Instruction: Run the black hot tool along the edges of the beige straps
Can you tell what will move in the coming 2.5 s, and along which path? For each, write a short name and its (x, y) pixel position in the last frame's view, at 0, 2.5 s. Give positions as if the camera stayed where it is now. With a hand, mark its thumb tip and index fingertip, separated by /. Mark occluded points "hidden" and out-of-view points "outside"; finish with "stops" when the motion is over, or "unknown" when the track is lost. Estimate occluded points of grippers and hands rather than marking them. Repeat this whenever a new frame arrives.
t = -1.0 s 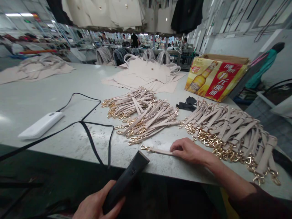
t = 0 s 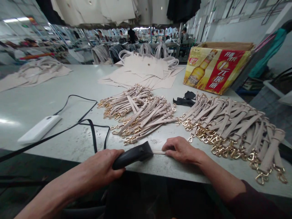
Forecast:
black handheld electric tool: (132, 156) (126, 164)
left hand: (118, 169)/(121, 169) (119, 178)/(118, 179)
right hand: (168, 153)/(164, 153) (167, 157)/(166, 160)

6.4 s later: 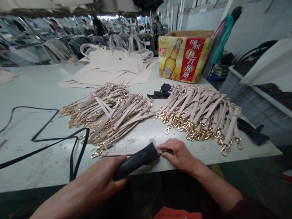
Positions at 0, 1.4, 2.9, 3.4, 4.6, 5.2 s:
black handheld electric tool: (136, 161) (131, 164) (128, 165) (143, 165) (133, 169) (141, 159)
beige strap with gold clasps: (130, 153) (132, 149) (129, 152) (131, 154) (128, 162) (133, 157)
left hand: (124, 177)/(130, 173) (121, 180)/(120, 181) (119, 181)/(118, 184) (132, 182)/(131, 184) (122, 188)/(124, 184) (128, 174)/(133, 171)
right hand: (162, 155)/(157, 151) (163, 146)/(162, 145) (164, 146)/(158, 146) (164, 146)/(159, 145) (167, 155)/(164, 157) (166, 154)/(164, 153)

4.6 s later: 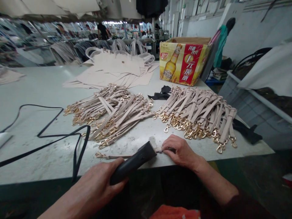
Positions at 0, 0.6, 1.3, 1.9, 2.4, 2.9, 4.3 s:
black handheld electric tool: (134, 163) (142, 154) (135, 154) (141, 150) (130, 159) (126, 166) hidden
beige strap with gold clasps: (129, 157) (134, 152) (134, 152) (134, 151) (133, 152) (133, 152) (157, 151)
left hand: (123, 179)/(125, 176) (129, 167)/(134, 165) (125, 164)/(127, 161) (129, 160)/(129, 161) (121, 172)/(121, 175) (117, 183)/(117, 184) unknown
right hand: (166, 151)/(163, 153) (165, 151)/(163, 149) (164, 151)/(163, 150) (163, 150)/(163, 150) (166, 151)/(163, 149) (167, 145)/(165, 145) (126, 146)/(124, 143)

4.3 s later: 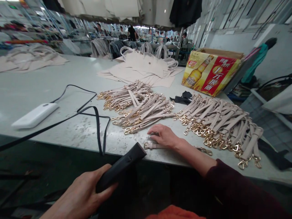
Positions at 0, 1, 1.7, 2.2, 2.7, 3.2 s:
black handheld electric tool: hidden (127, 154) (130, 154) (131, 154) (125, 155) (133, 153)
right hand: (150, 137)/(149, 133) (155, 150)/(153, 148) (156, 149)/(154, 148) (156, 149)/(154, 148) (155, 150)/(151, 144) (155, 148)/(152, 148)

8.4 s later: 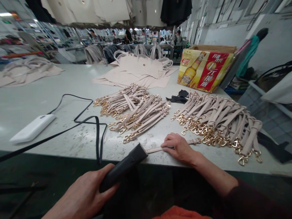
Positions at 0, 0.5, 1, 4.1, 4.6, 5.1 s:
black handheld electric tool: (123, 168) (143, 153) (138, 155) (122, 159) (118, 167) (117, 167)
beige strap with gold clasps: (164, 148) (166, 147) (165, 148) (174, 149) (168, 141) (167, 140)
beige strap with gold clasps: (164, 148) (166, 147) (165, 148) (174, 149) (168, 141) (167, 140)
left hand: (116, 182)/(115, 186) (133, 165)/(133, 167) (130, 167)/(130, 167) (120, 174)/(116, 173) (116, 185)/(112, 185) (114, 183)/(113, 183)
right hand: (163, 150)/(161, 149) (163, 150)/(162, 149) (163, 149)/(162, 149) (165, 149)/(161, 148) (165, 127)/(167, 126) (179, 134)/(185, 135)

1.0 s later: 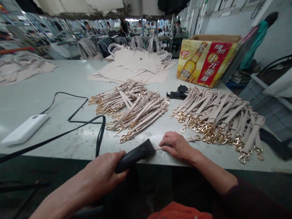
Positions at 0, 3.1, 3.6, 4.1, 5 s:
black handheld electric tool: (135, 156) (118, 160) (114, 169) (114, 169) (126, 159)
beige strap with gold clasps: (163, 147) (173, 148) (166, 142) (166, 139) (169, 143)
beige strap with gold clasps: (163, 147) (173, 148) (166, 142) (166, 139) (169, 143)
left hand: (126, 169)/(127, 168) (116, 176)/(113, 174) (112, 188)/(109, 187) (111, 186)/(110, 185) (122, 174)/(122, 175)
right hand: (162, 148)/(161, 148) (164, 148)/(160, 147) (162, 128)/(165, 126) (178, 133)/(184, 134) (151, 147)/(150, 145)

